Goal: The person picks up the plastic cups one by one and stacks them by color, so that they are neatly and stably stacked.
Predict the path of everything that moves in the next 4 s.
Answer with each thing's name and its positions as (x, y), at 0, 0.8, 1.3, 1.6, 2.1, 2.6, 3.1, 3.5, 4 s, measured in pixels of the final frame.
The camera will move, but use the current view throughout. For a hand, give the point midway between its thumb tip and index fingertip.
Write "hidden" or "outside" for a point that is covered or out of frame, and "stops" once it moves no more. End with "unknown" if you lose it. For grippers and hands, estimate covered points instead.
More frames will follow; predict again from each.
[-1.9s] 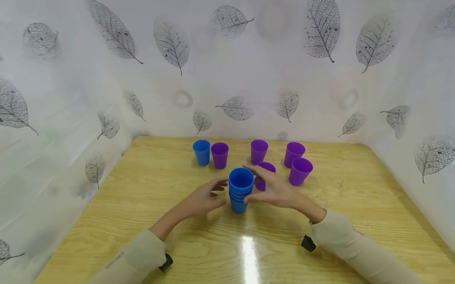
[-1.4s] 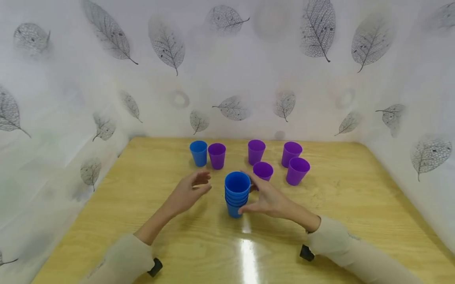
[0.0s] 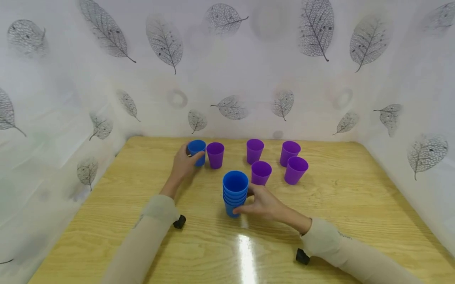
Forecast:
blue plastic cup: (197, 153) (180, 152) (187, 151) (197, 153) (217, 156) (232, 162) (233, 167) (235, 170) (236, 178)
left hand: (197, 147) (180, 145) (188, 143) (196, 144) (217, 146) (234, 155) (235, 163) stops

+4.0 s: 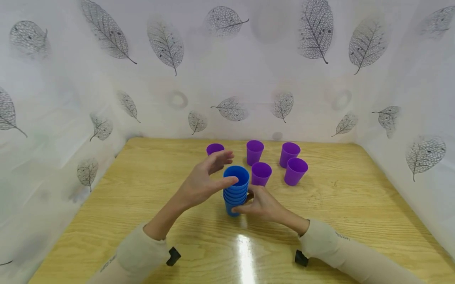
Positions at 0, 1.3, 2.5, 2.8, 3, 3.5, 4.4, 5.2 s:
stack of blue plastic cups: (235, 198) (261, 205) (313, 190) (325, 176) (327, 165) (324, 148) stops
blue plastic cup: (236, 179) (263, 190) (322, 175) (335, 161) (336, 150) (331, 133) stops
purple plastic cup: (215, 150) (215, 150) (215, 150) (215, 150) (215, 150) (215, 150) (218, 155) (219, 164)
left hand: (234, 166) (208, 163) (205, 154) (206, 154) (207, 153) (211, 151) (217, 151) (218, 161)
right hand: (232, 201) (256, 210) (310, 193) (322, 180) (324, 169) (320, 151) (328, 146) (328, 153)

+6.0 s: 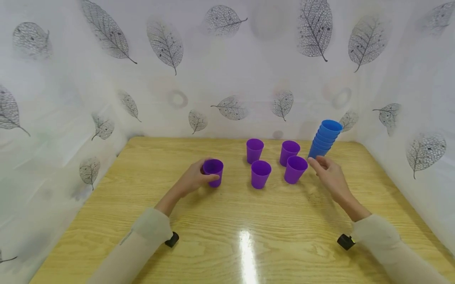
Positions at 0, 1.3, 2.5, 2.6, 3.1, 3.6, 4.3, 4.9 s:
purple plastic cup: (213, 173) (214, 185) (214, 186) (214, 185) (214, 185) (214, 186) (214, 186) (214, 190)
purple plastic cup: (295, 170) (296, 170) (300, 166) (298, 164) (284, 155) (256, 157) (227, 163) (217, 167)
left hand: (217, 169) (217, 182) stops
right hand: (314, 158) (295, 165) (298, 161) (297, 160) (281, 151) (252, 153) (222, 160) (212, 163)

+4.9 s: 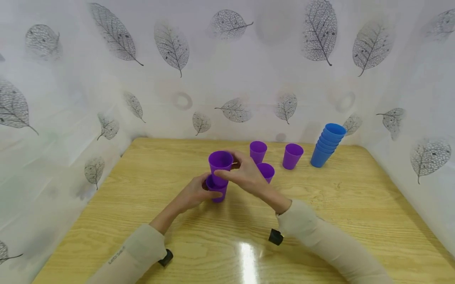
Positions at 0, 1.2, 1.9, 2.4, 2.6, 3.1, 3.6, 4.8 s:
purple plastic cup: (221, 168) (217, 178) stops
purple plastic cup: (266, 174) (266, 174) (266, 174) (263, 178) (263, 177) (260, 176) (249, 168) (227, 156)
right hand: (217, 164) (254, 159) (273, 169) (266, 175) (262, 176) (258, 174) (247, 167) (226, 154)

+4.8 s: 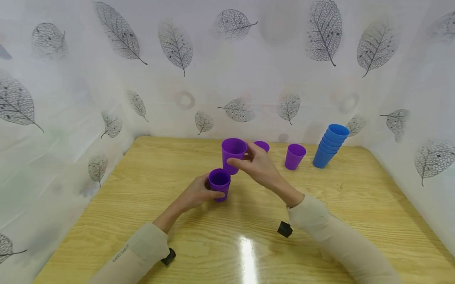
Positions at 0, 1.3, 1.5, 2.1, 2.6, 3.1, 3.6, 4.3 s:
purple plastic cup: (233, 155) (219, 176) stops
right hand: (229, 153) (224, 164) (227, 165) (251, 169) (274, 169) (293, 169) (304, 164) (298, 155)

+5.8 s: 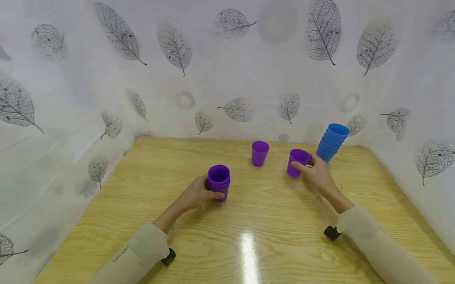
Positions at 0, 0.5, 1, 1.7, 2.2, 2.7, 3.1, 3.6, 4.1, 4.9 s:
purple plastic cup: (297, 163) (293, 168) (285, 171) (262, 167) (243, 160) (229, 157) (221, 162) (219, 171) stops
right hand: (296, 159) (292, 164) (283, 167) (259, 163) (240, 156) (225, 153) (216, 158) (235, 158) (258, 164) (271, 158)

